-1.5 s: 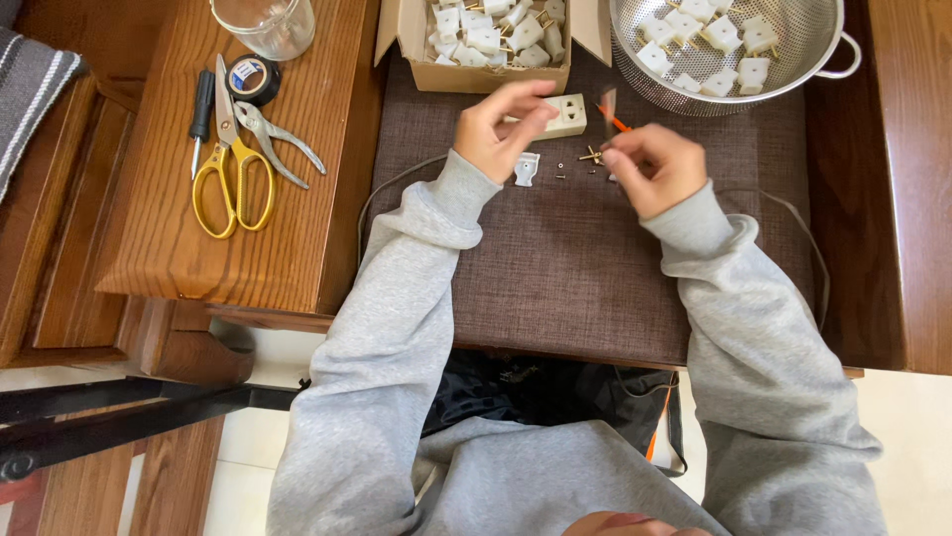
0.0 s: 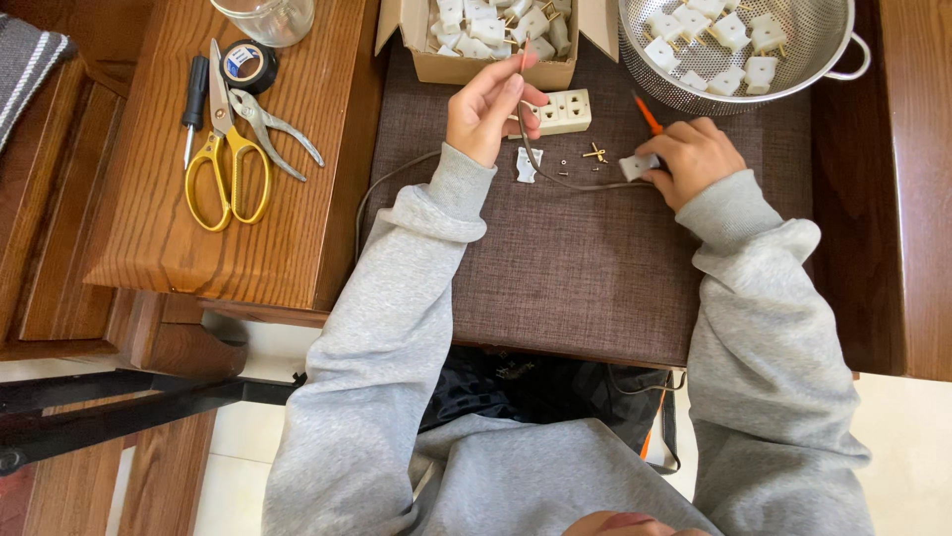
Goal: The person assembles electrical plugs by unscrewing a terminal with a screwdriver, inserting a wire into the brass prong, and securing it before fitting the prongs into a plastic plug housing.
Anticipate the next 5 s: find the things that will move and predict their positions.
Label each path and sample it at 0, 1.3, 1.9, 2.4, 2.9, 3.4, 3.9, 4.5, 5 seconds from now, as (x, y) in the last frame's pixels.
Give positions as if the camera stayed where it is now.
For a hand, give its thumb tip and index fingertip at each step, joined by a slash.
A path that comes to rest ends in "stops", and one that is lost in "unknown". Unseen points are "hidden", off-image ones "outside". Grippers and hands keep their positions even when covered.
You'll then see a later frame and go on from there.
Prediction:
grey power cord: (580, 188) (578, 199) (580, 200) (582, 200) (571, 225) stops
white plug housing half: (637, 165) (633, 117) stops
brass prong: (595, 153) (591, 146) (599, 148) (598, 149) (602, 149) (596, 140) (580, 140) (570, 130) (577, 148)
left hand: (521, 81)/(534, 56) (554, 114)/(558, 105) (555, 113)/(554, 105) (551, 110)/(553, 100) (528, 167)/(525, 185) (555, 131)/(564, 116) (578, 137)/(582, 124) (573, 138)/(577, 118) (578, 153)/(579, 133)
right hand: (648, 171)/(642, 153) (604, 149)/(610, 150) (606, 152)/(607, 142) (608, 150)/(607, 146) (618, 149)/(612, 145) (604, 143)/(608, 136) (588, 149)/(585, 135) (608, 137)/(606, 133) (582, 149)/(584, 145)

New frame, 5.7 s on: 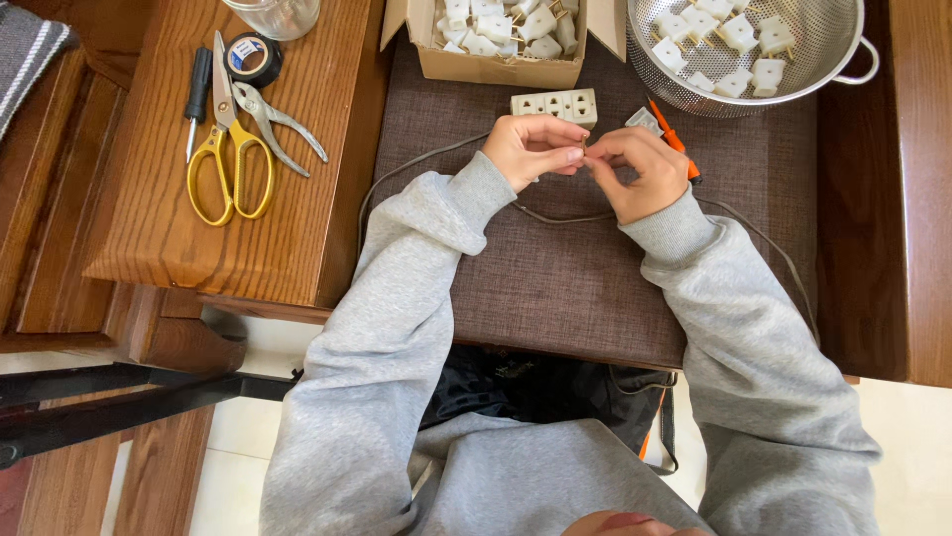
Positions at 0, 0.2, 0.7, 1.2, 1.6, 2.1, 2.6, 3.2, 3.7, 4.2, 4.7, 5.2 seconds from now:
orange screwdriver: (671, 137) (671, 137) (671, 137) (671, 137) (671, 137) (671, 137) (671, 137) (661, 122) (663, 98) (622, 127) stops
brass prong: (583, 149) (584, 148) (584, 148) (580, 142) (581, 143) (583, 146) (586, 147) (556, 105) (546, 93) stops
left hand: (584, 156)/(585, 134) (584, 156)/(585, 135) (584, 159)/(587, 142) (579, 151)/(583, 136) (581, 151)/(586, 135) (583, 153)/(589, 138) (584, 159)/(590, 141) (560, 117)/(563, 98) (548, 107)/(556, 87) stops
right hand: (590, 151)/(588, 152) (590, 153)/(592, 150) (582, 154)/(589, 152) (586, 152)/(585, 150) (592, 149)/(590, 147) (585, 151)/(586, 148) (579, 158)/(591, 157) (660, 134)/(681, 133) (677, 122)/(688, 125) (642, 139)/(636, 119) stops

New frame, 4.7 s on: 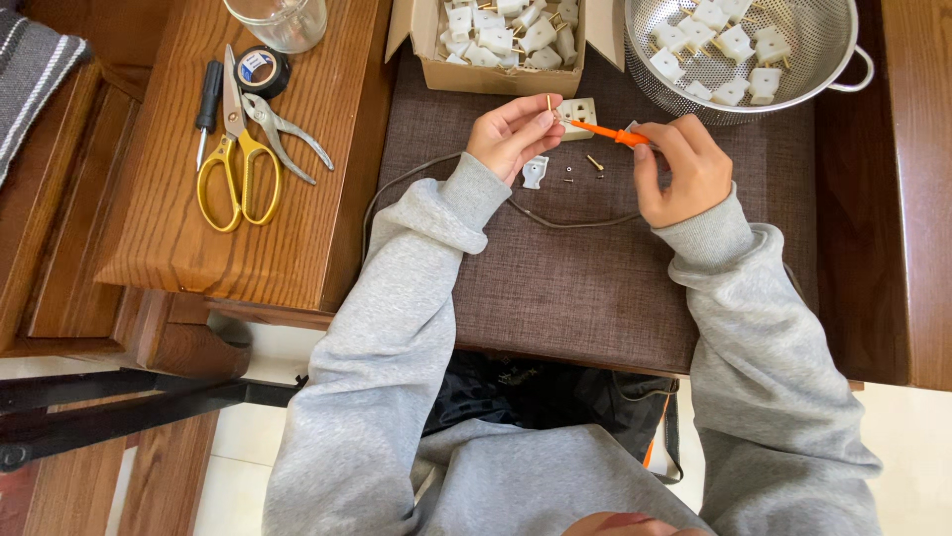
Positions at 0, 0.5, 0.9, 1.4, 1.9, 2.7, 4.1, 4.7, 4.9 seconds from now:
orange screwdriver: (622, 137) (622, 138) (614, 143) (617, 141) (625, 137) (631, 143) (633, 147) (661, 128) (683, 138)
brass prong: (550, 106) (551, 106) (556, 117) (555, 118) (555, 119) (561, 120) (559, 121) (570, 132) (568, 162)
left hand: (551, 119)/(558, 99) (551, 119)/(558, 99) (554, 121)/(560, 106) (551, 121)/(557, 103) (552, 123)/(557, 107) (556, 123)/(561, 106) (558, 123)/(561, 110) (573, 139)/(573, 121) (576, 166)/(576, 157)
right hand: (647, 145)/(634, 131) (643, 145)/(633, 131) (639, 149)/(623, 132) (632, 145)/(640, 138) (654, 144)/(663, 121) (674, 128)/(658, 160) (634, 143)/(638, 142) (659, 136)/(672, 127) (650, 148)/(652, 138)

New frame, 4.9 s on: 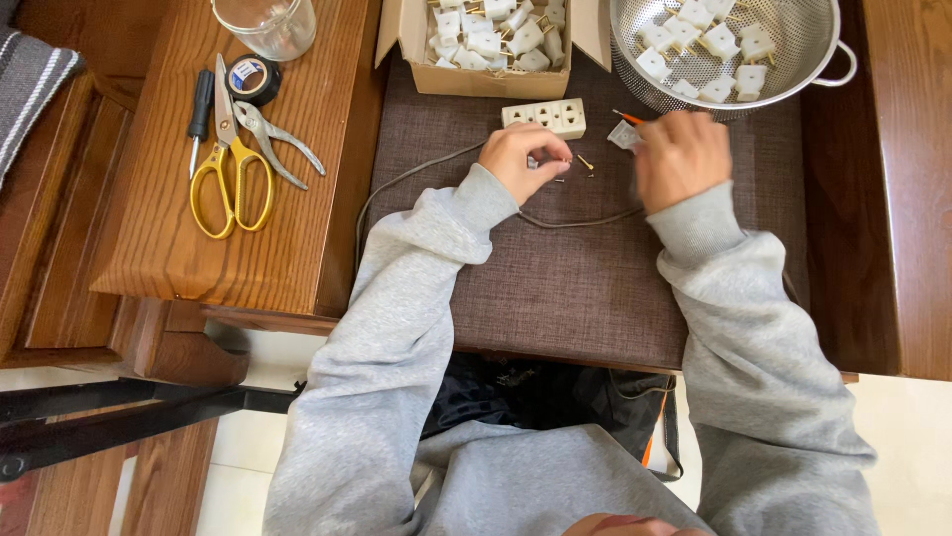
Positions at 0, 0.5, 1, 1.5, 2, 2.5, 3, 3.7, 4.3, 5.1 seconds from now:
brass prong: (585, 161) (580, 160) (600, 168) (579, 157) (605, 163) (613, 167) (579, 140) (590, 154) stops
left hand: (568, 166)/(567, 157) (551, 139)/(556, 133) (549, 129)/(555, 121) (575, 161)/(579, 147) (574, 165)/(575, 161) (607, 166)/(607, 165) (576, 147)/(584, 134) (588, 153)/(594, 140) stops
right hand: (642, 146)/(643, 137) (584, 169)/(584, 169) (601, 168)/(606, 160) (583, 165)/(584, 154) (609, 172)/(616, 163) (620, 179)/(624, 168) (603, 150)/(604, 149) (594, 155)/(596, 156) stops

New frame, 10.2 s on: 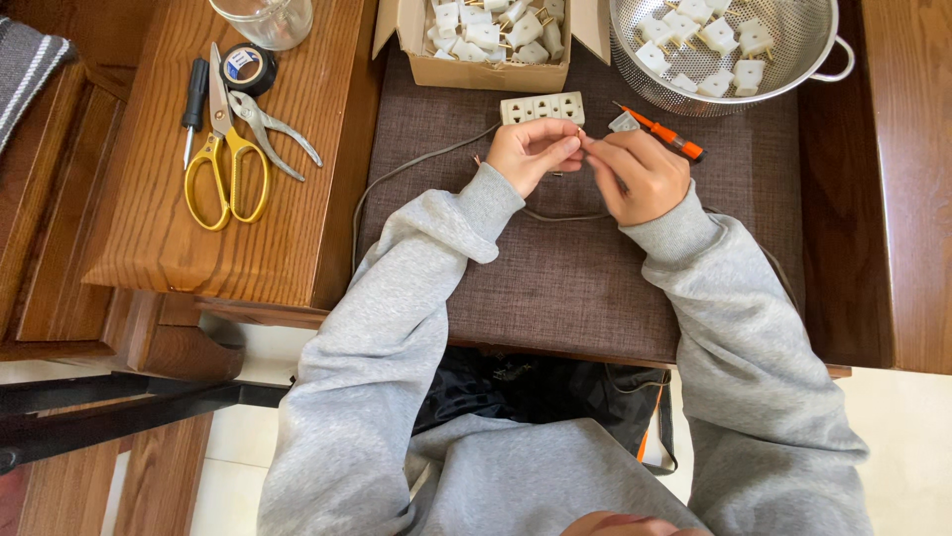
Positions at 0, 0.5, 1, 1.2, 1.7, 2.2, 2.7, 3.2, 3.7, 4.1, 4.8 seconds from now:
orange screwdriver: (660, 131) (654, 127) (623, 106) (603, 131) (607, 131) (603, 135) (607, 131) (614, 133) (625, 126) stops
brass prong: (580, 137) (555, 102) (546, 96) (548, 97) (552, 100) (557, 108) (555, 109) (553, 109) (561, 111) (557, 109) (546, 99)
left hand: (578, 141)/(582, 132) (551, 113)/(556, 97) (544, 106)/(549, 89) (545, 109)/(551, 92) (547, 110)/(553, 92) (551, 112)/(556, 98) (550, 113)/(554, 93) (546, 110)/(552, 93) (554, 118)/(559, 98) (550, 113)/(555, 95) (548, 112)/(551, 90)
right hand: (589, 150)/(587, 149) (679, 145)/(686, 140) (651, 120)/(648, 119) (621, 138)/(618, 126) (625, 138)/(617, 130) (621, 140)/(613, 123) (630, 130)/(617, 127) (625, 134)/(637, 137) (658, 121)/(660, 114) (644, 121)/(648, 137) (651, 116)/(649, 129)

